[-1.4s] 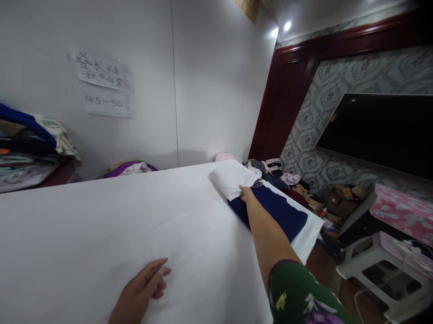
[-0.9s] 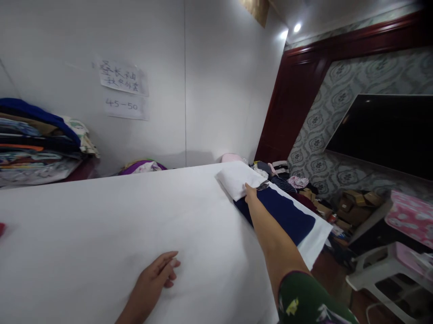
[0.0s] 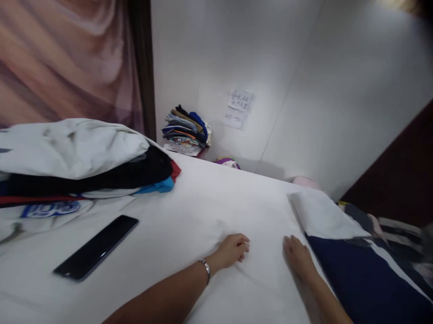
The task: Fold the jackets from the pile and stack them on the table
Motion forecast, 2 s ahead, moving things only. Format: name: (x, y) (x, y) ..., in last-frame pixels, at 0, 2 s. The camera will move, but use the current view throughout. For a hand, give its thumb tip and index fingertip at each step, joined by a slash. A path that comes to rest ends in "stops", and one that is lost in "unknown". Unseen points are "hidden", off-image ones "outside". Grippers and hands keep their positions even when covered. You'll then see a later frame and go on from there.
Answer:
white jacket with denim hem: (74, 148) outside
left hand: (249, 247)/(250, 244) (148, 96)/(153, 104)
right hand: (287, 246)/(285, 238) (245, 259)/(240, 247)

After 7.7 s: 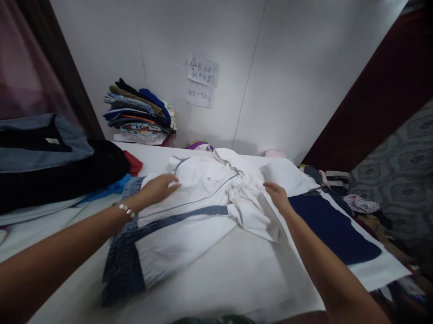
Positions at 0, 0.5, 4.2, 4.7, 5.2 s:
white jacket with denim hem: (193, 207) (188, 210) (215, 224) stops
left hand: (182, 184)/(180, 182) (171, 223)/(166, 210) (145, 242)/(140, 245) (147, 237)/(141, 233) unknown
right hand: (264, 188)/(262, 185) (240, 227)/(235, 206) (288, 250)/(282, 229) (267, 236)/(263, 219) (243, 241)/(242, 225)

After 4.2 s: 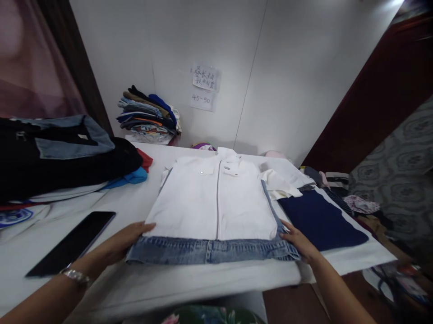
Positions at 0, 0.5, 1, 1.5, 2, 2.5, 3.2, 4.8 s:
white jacket with denim hem: (216, 207) (216, 204) (216, 206) (216, 206) (215, 208) (227, 206) (229, 206) (218, 207)
right hand: (280, 231)/(277, 216) (262, 219)/(259, 205) (241, 226)/(241, 213) (218, 226)/(218, 208) (210, 231)/(209, 215) (214, 218)/(218, 199) (214, 220)/(214, 202) (205, 259)/(195, 230)

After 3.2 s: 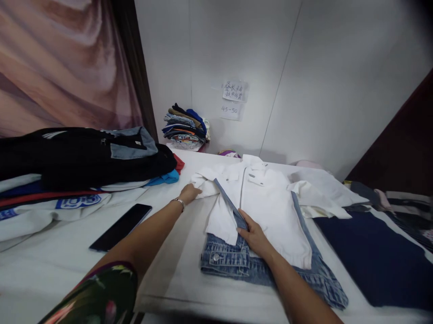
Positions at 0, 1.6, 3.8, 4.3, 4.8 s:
white jacket with denim hem: (253, 216) (241, 216) (234, 214) (234, 214) (239, 210)
right hand: (237, 228)/(237, 210) (225, 270)/(217, 235) (330, 207)/(331, 203) (374, 212)/(377, 212) (322, 179)/(319, 171)

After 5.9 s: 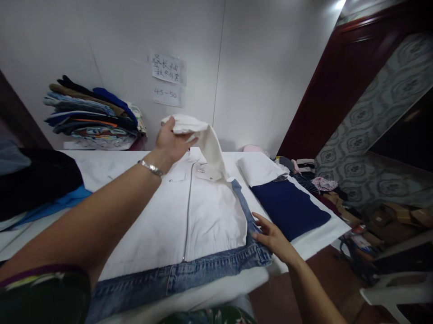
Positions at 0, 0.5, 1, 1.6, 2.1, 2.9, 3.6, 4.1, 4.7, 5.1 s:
white jacket with denim hem: (186, 219) (162, 228) (166, 224) (172, 218) hidden hidden (169, 225) (169, 225) (169, 225) (166, 231)
left hand: (173, 117)/(186, 116) (135, 102)/(144, 106) (120, 154)/(134, 165) (212, 226)/(213, 213) (211, 233)/(220, 222) (210, 235)/(216, 232) (192, 207)/(196, 204) (127, 180)/(127, 187) (194, 219)/(190, 223) (196, 235)/(192, 226)
right hand: (252, 235)/(251, 214) (186, 262)/(183, 244) (197, 231)/(198, 216) (219, 181)/(217, 182) unknown

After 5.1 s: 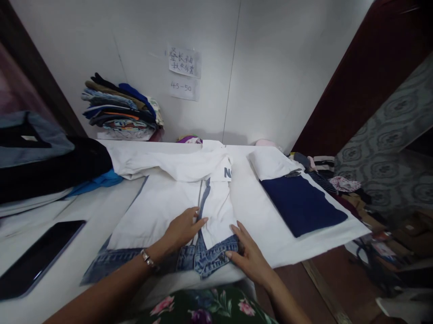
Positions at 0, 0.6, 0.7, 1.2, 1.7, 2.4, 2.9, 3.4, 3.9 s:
white jacket with denim hem: (179, 212) (181, 210) (181, 210) (166, 178) (167, 174) (184, 212) (187, 215) (184, 213) (183, 211)
left hand: (205, 218)/(202, 211) (217, 258)/(215, 216) (207, 250)/(206, 214) (145, 154)/(138, 137) (144, 159)/(139, 134) (205, 266)/(232, 270) (212, 204)/(209, 203) (207, 195)/(204, 197) (203, 190)/(203, 187)
right hand: (229, 252)/(232, 226) (231, 227)/(229, 215) (225, 223)/(223, 209) (224, 204)/(223, 199) (216, 173)/(224, 166) (228, 175)/(226, 175) (226, 194)/(228, 193) (233, 200)/(233, 192) (212, 213)/(210, 207)

